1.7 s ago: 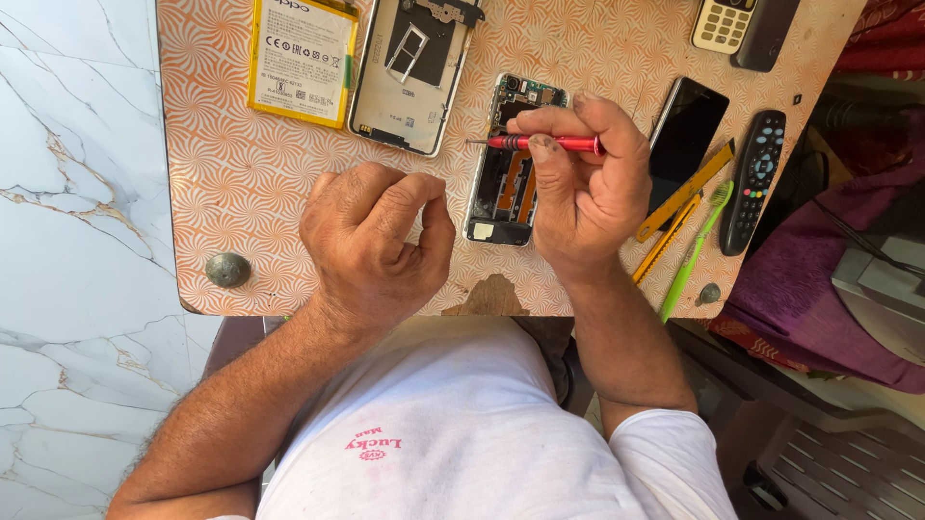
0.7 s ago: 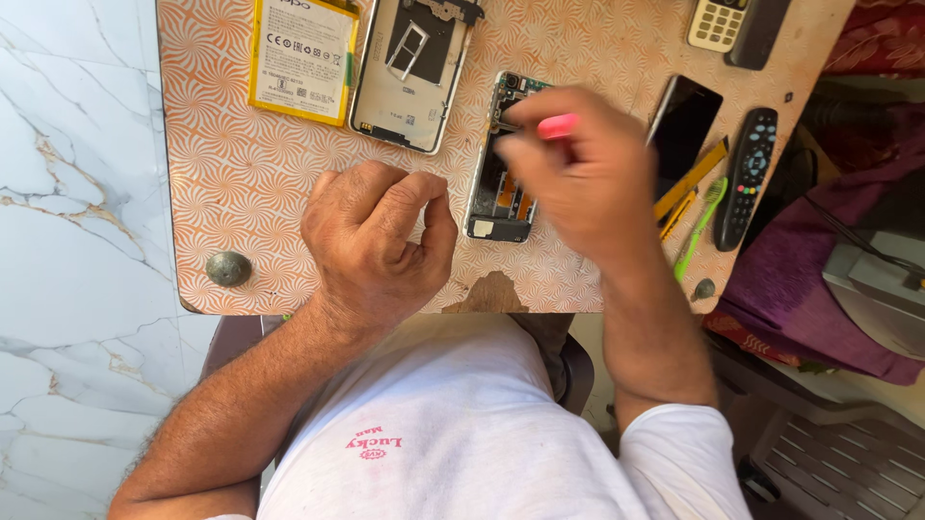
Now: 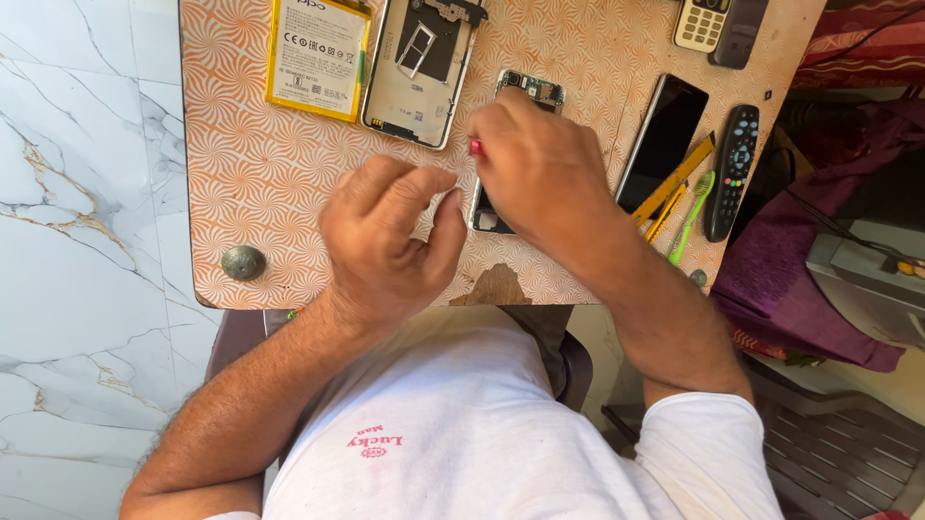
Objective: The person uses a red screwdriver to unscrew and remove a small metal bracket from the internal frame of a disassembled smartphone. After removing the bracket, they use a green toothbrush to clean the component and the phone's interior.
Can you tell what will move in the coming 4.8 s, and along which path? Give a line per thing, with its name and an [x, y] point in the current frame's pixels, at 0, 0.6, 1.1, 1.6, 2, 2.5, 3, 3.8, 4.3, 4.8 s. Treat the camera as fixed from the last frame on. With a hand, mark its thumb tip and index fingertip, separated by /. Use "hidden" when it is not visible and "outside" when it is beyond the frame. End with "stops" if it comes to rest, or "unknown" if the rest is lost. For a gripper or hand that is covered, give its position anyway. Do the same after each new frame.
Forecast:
red precision screwdriver: [476, 147] [569, 298] [483, 288] [526, 288] [610, 302] [603, 254] [578, 235] stops
left hand: [452, 195]/[446, 178] [334, 157]/[509, 117] [357, 166]/[525, 136] [355, 177]/[538, 134] [364, 177]/[544, 144] [374, 164]/[547, 136] [378, 160]/[546, 138] [376, 159]/[543, 137] stops
right hand: [477, 151]/[481, 137] [516, 266]/[514, 252] [482, 265]/[471, 251] [499, 266]/[499, 252] [577, 297]/[565, 277] [618, 262]/[642, 223] [595, 238]/[619, 212] stops

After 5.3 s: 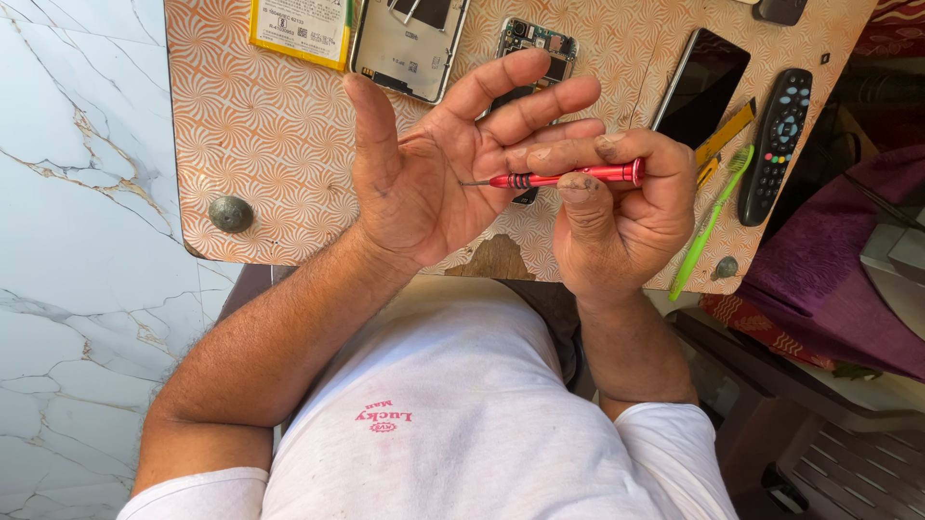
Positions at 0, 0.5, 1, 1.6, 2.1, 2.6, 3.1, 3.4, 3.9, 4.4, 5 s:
red precision screwdriver: [558, 178] [558, 177] [566, 179] [615, 192] [619, 190] [621, 190] [665, 219] [578, 207] [539, 203] [543, 207] [539, 186]
left hand: [340, 87]/[527, 80] [345, 88]/[528, 81] [346, 87]/[521, 83] [314, 71]/[493, 49] [311, 135]/[428, 110] [487, 205]/[488, 181] [497, 200]/[493, 183] [492, 197]/[487, 183] [490, 199]/[483, 180] [485, 197]/[478, 179] [479, 197]/[472, 177]
right hand: [576, 177]/[608, 148] [579, 179]/[613, 145] [590, 179]/[620, 148] [648, 194]/[679, 166] [645, 187]/[668, 168] [646, 187]/[667, 172] [627, 208]/[645, 190] [558, 198]/[568, 185] [533, 205]/[554, 191] [539, 199]/[549, 188] [526, 189]/[543, 181]

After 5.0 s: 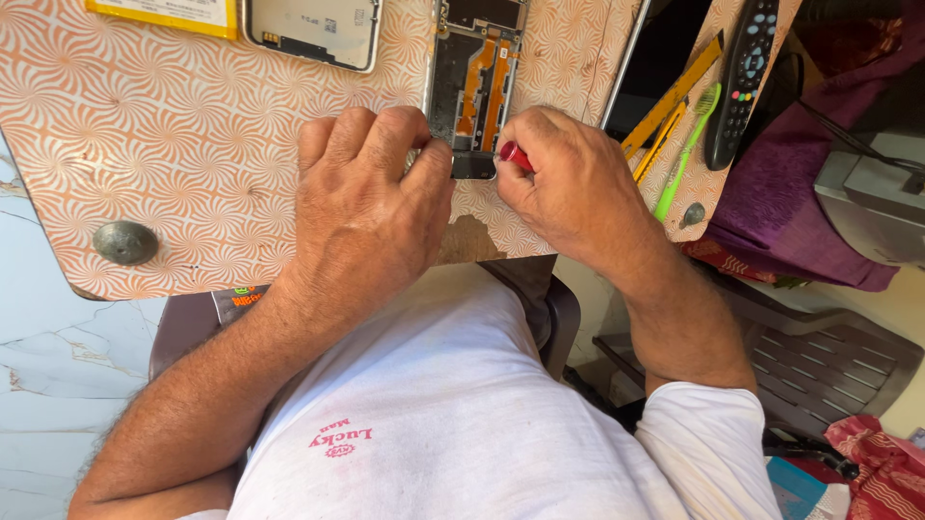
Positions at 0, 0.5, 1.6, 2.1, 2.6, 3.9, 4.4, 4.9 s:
red precision screwdriver: [513, 155] [545, 152] [611, 173] [603, 170] [598, 170] [584, 184] [583, 176] [580, 177]
left hand: [446, 179]/[435, 157] [447, 177]/[436, 152] [466, 183]/[452, 146] [468, 182]/[454, 149] [469, 184]/[456, 146] [463, 174]/[454, 148] stops
right hand: [498, 159]/[516, 149] [506, 168]/[513, 154] [601, 182]/[681, 148] [594, 174]/[672, 137] [590, 173]/[663, 135] [555, 191]/[604, 178] [576, 187]/[618, 160] [575, 188]/[610, 167]

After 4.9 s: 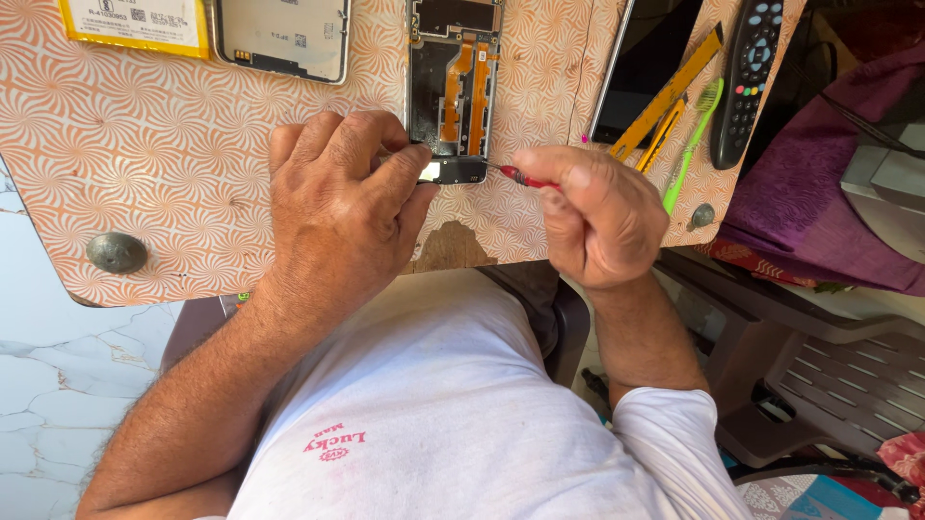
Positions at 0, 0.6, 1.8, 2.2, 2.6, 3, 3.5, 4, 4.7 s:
right hand: [539, 194]/[567, 172] [529, 206]/[563, 176] [533, 191]/[564, 160] [526, 191]/[567, 147] [544, 187]/[563, 150] [536, 188]/[558, 152] [533, 190]/[557, 167] [533, 184]/[559, 153] [525, 187]/[542, 172]

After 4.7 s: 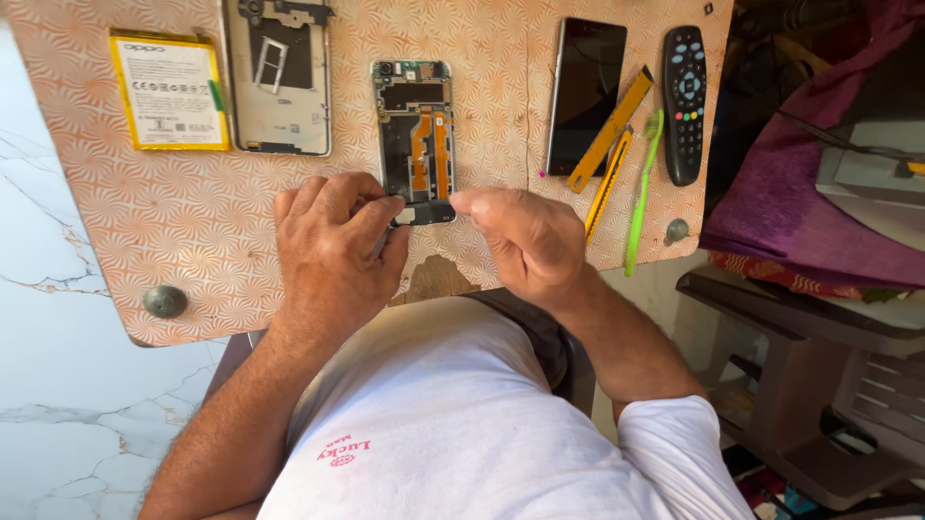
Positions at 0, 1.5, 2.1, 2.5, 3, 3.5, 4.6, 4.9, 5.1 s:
red precision screwdriver: hidden [649, 116] [636, 103] [646, 100] [537, 76] [438, 91] [354, 20] [370, 19] [367, 20]
open smartphone frame with orange flex cables: [415, 143] [510, 154] [510, 153] [508, 152] [450, 146] [428, 145] [412, 141] [417, 141] [419, 139]
left hand: [401, 229]/[398, 203] [416, 222]/[442, 191] [416, 220]/[450, 197] [412, 217]/[445, 194] [405, 238]/[409, 202] [404, 224]/[400, 203] [401, 222]/[390, 203] stops
right hand: [476, 213]/[482, 198] [558, 113]/[587, 84] [558, 96]/[581, 72] [566, 92]/[588, 71] [476, 99]/[489, 68] [414, 95]/[425, 62] [355, 24]/outside [370, 19]/outside [368, 17]/outside

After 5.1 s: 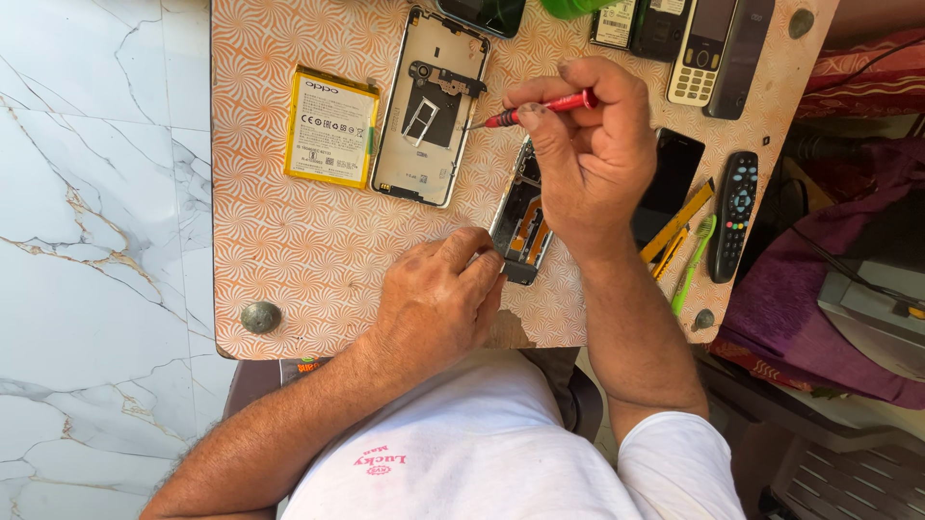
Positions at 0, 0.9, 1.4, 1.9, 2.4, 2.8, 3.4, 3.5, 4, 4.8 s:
red precision screwdriver: [535, 113] [537, 109] [538, 110] [497, 136] [453, 119] [446, 127] [450, 117] [478, 119] [580, 239] [533, 268]
left hand: [497, 279]/[495, 263] [498, 278]/[496, 264] [498, 279]/[495, 263] [493, 284]/[490, 270] [478, 268]/[453, 238] [478, 269]/[450, 228] [476, 264]/[449, 231] [471, 259]/[453, 219] [494, 268]/[495, 259] [492, 269]/[491, 266]
right hand: [532, 109]/[569, 70] [535, 105]/[569, 67] [536, 105]/[574, 72] [470, 136]/[485, 126] [469, 125]/[482, 121] [473, 126]/[478, 116] [460, 136]/[478, 105] [474, 133]/[498, 116] [548, 248]/[547, 249] [501, 255]/[497, 256]

